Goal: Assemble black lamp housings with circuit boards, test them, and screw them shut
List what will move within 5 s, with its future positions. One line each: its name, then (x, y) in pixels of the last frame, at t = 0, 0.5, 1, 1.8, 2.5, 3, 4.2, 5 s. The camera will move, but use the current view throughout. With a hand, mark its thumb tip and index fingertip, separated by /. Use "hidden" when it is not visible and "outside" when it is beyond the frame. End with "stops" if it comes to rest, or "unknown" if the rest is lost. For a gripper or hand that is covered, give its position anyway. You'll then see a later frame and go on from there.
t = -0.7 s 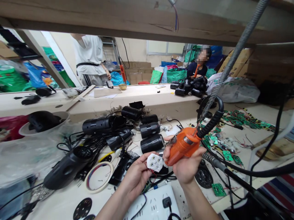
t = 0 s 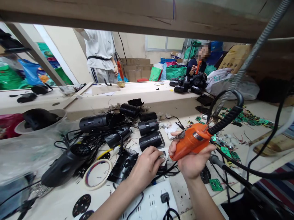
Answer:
orange electric screwdriver: (191, 141) (192, 140) (190, 141) (177, 138) (170, 136) (161, 138) (148, 136) (144, 134)
white LED module with motor: (162, 158) (162, 157) (160, 160) (158, 158) (157, 158) (154, 160) stops
left hand: (161, 158)/(164, 155) (158, 160)/(163, 162) (156, 160)/(164, 156) (157, 165)/(158, 172) (160, 160)/(158, 154) (156, 162)/(156, 156) (157, 162)/(157, 155) (159, 161)/(157, 153)
right hand: (215, 143)/(175, 136) (218, 143)/(175, 135) (217, 142)/(173, 136) (194, 137)/(163, 135) (188, 135)/(158, 134) (178, 136)/(148, 139) (162, 130)/(136, 141) (160, 126)/(136, 147)

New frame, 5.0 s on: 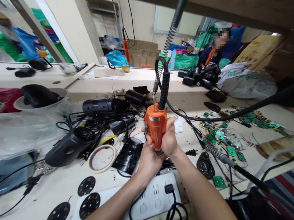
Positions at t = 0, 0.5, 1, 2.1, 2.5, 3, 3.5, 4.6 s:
orange electric screwdriver: (156, 125) (199, 127) (191, 131) (190, 132) (186, 130) (179, 125) (198, 139) (189, 142)
left hand: (165, 153)/(163, 145) (165, 154)/(163, 146) (165, 155)/(163, 147) (166, 155)/(163, 147) (166, 156)/(163, 147) (166, 155)/(162, 146) (164, 153)/(164, 150) (156, 150)/(156, 140)
right hand: (177, 119)/(144, 138) (227, 127)/(172, 126) (216, 127)/(171, 132) (216, 130)/(170, 133) (210, 128)/(166, 130) (200, 120)/(161, 127) (229, 142)/(176, 139) (216, 145)/(172, 143)

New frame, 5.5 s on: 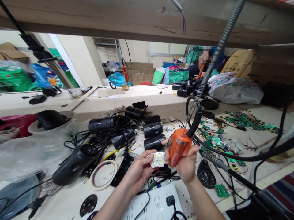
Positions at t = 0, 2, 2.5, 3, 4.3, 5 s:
orange electric screwdriver: (178, 147) hidden (208, 153) (209, 148) (214, 181) (223, 214)
black perforated disc: (93, 216) outside outside (125, 179) (145, 167) (150, 176)
left hand: (154, 156)/(156, 152) outside/(104, 211) outside/(100, 209) (127, 192)/(120, 168) (148, 170)/(152, 166) (152, 176)/(155, 174)

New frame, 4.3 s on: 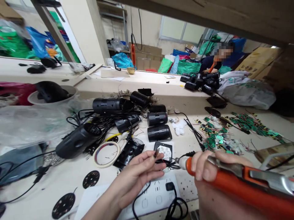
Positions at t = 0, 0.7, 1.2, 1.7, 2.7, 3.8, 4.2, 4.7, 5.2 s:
orange electric screwdriver: (241, 182) (268, 219) (259, 212) (259, 204) (259, 191) (219, 136) (212, 135) (205, 134) (195, 132)
black perforated disc: (156, 155) (159, 161) (165, 167) (168, 167) (171, 164) (164, 152) stops
left hand: (156, 158)/(157, 154) (158, 163)/(160, 162) (165, 170)/(163, 163) (170, 171)/(167, 164) (168, 160)/(165, 158) (167, 161)/(166, 148) stops

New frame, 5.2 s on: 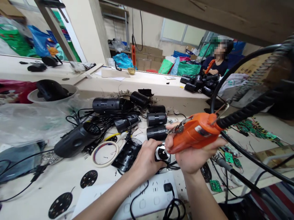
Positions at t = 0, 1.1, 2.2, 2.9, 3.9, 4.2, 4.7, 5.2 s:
orange electric screwdriver: (194, 133) (192, 132) (205, 127) stops
white LED module with motor: (162, 155) (161, 156) (158, 159) (137, 166) (138, 169) (136, 176) (120, 169) (121, 168)
black perforated disc: (163, 154) (162, 154) (157, 156) (139, 164) (139, 167) (138, 174) (126, 167) (127, 165)
white wiping cloth: (182, 130) (182, 130) (182, 130) (173, 128) (144, 163) (165, 144) (131, 140) (128, 146)
left hand: (164, 163)/(164, 149) (164, 163)/(164, 151) (165, 170)/(158, 153) (141, 176)/(140, 158) (143, 181)/(141, 159) (139, 189)/(138, 164) (120, 179)/(121, 161) (122, 176)/(123, 160)
right hand: (224, 129)/(171, 117) (229, 129)/(169, 130) (191, 154)/(187, 154) (174, 122)/(176, 130) (154, 158)/(146, 157) (168, 139)/(164, 139) (136, 143)/(130, 139) (136, 144)/(130, 142)

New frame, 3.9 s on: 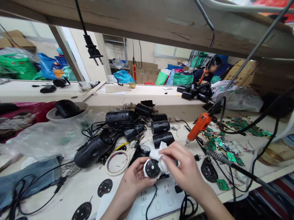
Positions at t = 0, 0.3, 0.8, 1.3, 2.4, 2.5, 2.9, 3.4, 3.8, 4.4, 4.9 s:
white LED module with motor: (152, 170) (151, 176) (134, 173) (135, 172) (138, 172) (137, 171) (138, 170) (139, 170) (138, 168) (135, 165) (141, 157)
black perforated disc: (153, 168) (152, 174) (139, 170) (140, 169) (143, 169) (143, 168) (142, 166) (144, 168) (143, 165) (135, 160) (134, 157)
white wiping cloth: (161, 156) (173, 144) (144, 146) (143, 151) (147, 151) (147, 151) (145, 151) (144, 148) (153, 139) (184, 141) (184, 141)
small green circuit board with power cord: hidden hidden (150, 183) (152, 184) (157, 189) (157, 189) (157, 190) (158, 190) (158, 189) (143, 189) (146, 181)
left hand: (157, 179)/(152, 161) (155, 186)/(150, 166) (136, 181)/(134, 166) (137, 179)/(135, 165) (141, 179)/(140, 165) (141, 178)/(139, 165) (142, 176)/(141, 165) (142, 176)/(141, 163) (141, 174)/(138, 161) (139, 170)/(134, 161) (129, 164)/(133, 160)
right hand: (164, 157)/(158, 157) (174, 141)/(170, 142) (145, 149)/(140, 145) (145, 150)/(140, 149) (154, 152)/(147, 151) (153, 152)/(148, 152) (144, 151)/(149, 152) (145, 154)/(149, 151) (154, 137)/(156, 142) (143, 176)/(141, 177) (150, 156)/(151, 159)

